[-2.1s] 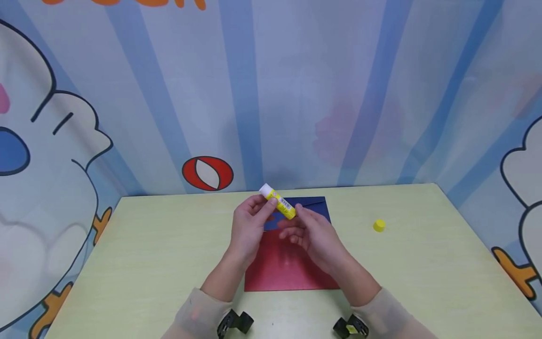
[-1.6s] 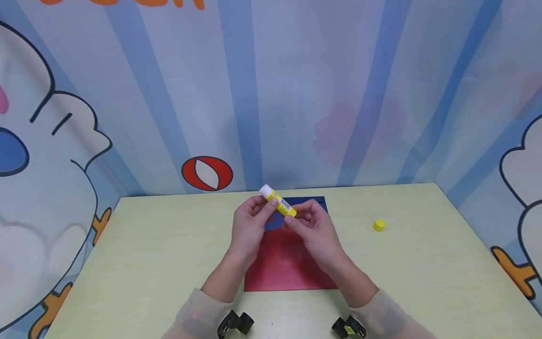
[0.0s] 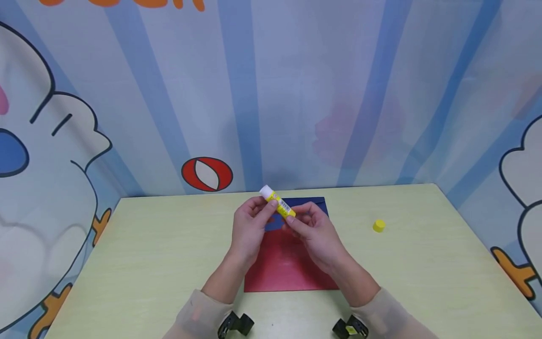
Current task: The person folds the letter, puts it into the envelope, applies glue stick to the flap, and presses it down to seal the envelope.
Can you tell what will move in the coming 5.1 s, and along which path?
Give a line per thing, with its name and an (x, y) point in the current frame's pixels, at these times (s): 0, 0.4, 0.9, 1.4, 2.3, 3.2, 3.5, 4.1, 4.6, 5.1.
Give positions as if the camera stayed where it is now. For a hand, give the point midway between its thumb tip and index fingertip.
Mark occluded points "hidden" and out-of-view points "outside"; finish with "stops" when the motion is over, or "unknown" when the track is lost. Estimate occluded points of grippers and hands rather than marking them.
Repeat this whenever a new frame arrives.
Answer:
yellow glue stick: (279, 202) (275, 202) (269, 202) (256, 210) (254, 216) (267, 213) (270, 216) (274, 220) (275, 222) (276, 225)
yellow glue stick cap: (379, 225) (379, 225) (379, 225) (379, 225) (374, 221) (304, 209) (296, 213) (293, 216) (292, 218) (291, 221)
left hand: (274, 197) (271, 194) (267, 194) (259, 201) (260, 210) (270, 209) (275, 213) (278, 217) (279, 220) (281, 222)
right hand: (288, 210) (290, 207) (329, 203) (360, 213) (361, 217) (298, 209) (291, 212) (289, 216) stops

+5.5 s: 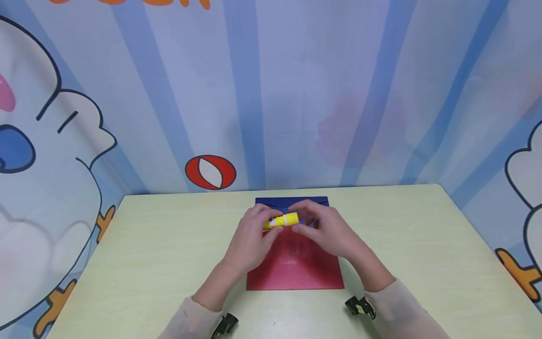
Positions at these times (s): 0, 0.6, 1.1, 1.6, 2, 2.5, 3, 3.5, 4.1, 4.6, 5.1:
yellow glue stick cap: (292, 218) (293, 220) (292, 220) (293, 220) (291, 219) (292, 221) (291, 219) (288, 207) (273, 203) (270, 206) (271, 208)

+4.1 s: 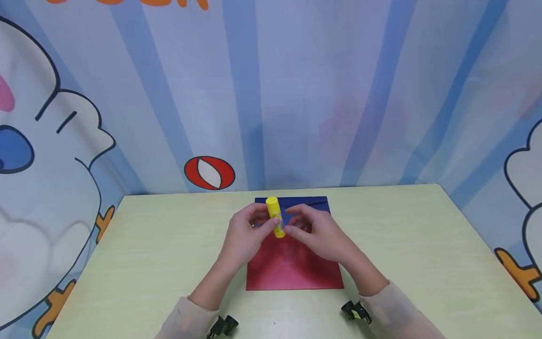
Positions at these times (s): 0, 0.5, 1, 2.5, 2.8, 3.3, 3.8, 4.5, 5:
yellow glue stick: (275, 218) (279, 217) (282, 218) (365, 212) (379, 217) (383, 221) stops
yellow glue stick cap: (272, 203) (269, 207) (270, 208) (355, 203) (368, 208) (372, 212) stops
left hand: (276, 211) (277, 213) (278, 214) (259, 217) (256, 220) (256, 221) (255, 221) (255, 224) (261, 230)
right hand: (284, 217) (280, 219) (280, 221) (358, 215) (371, 218) (376, 221) (376, 221) (350, 214) (317, 227)

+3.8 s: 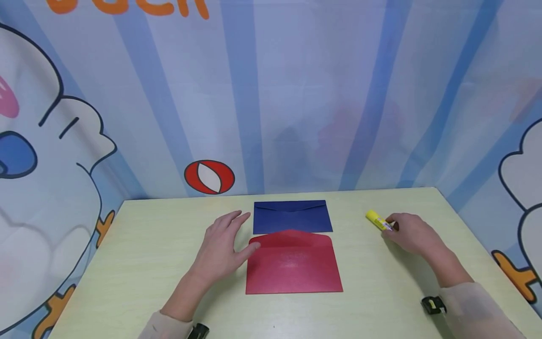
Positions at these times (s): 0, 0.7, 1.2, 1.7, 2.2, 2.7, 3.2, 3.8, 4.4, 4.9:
left hand: (255, 225) (255, 227) (260, 234) (260, 238) (263, 244) (264, 245) (263, 243) (264, 247) (266, 262) (276, 263)
right hand: (375, 224) (349, 217) (316, 230) (314, 235) (314, 238) (312, 245) (316, 241) (318, 247) (315, 251) (298, 257)

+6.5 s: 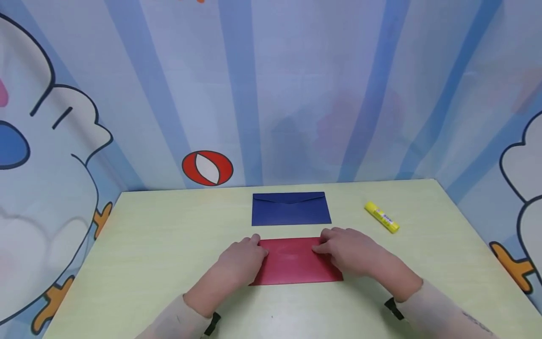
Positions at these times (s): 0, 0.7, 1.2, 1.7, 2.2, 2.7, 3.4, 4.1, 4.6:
left hand: (259, 261) (278, 257) (266, 255) (287, 254) (274, 256) (278, 257) (277, 261) (263, 259) (265, 251)
right hand: (317, 248) (299, 255) (314, 256) (294, 253) (310, 251) (303, 254) (307, 257) (316, 255) (316, 248)

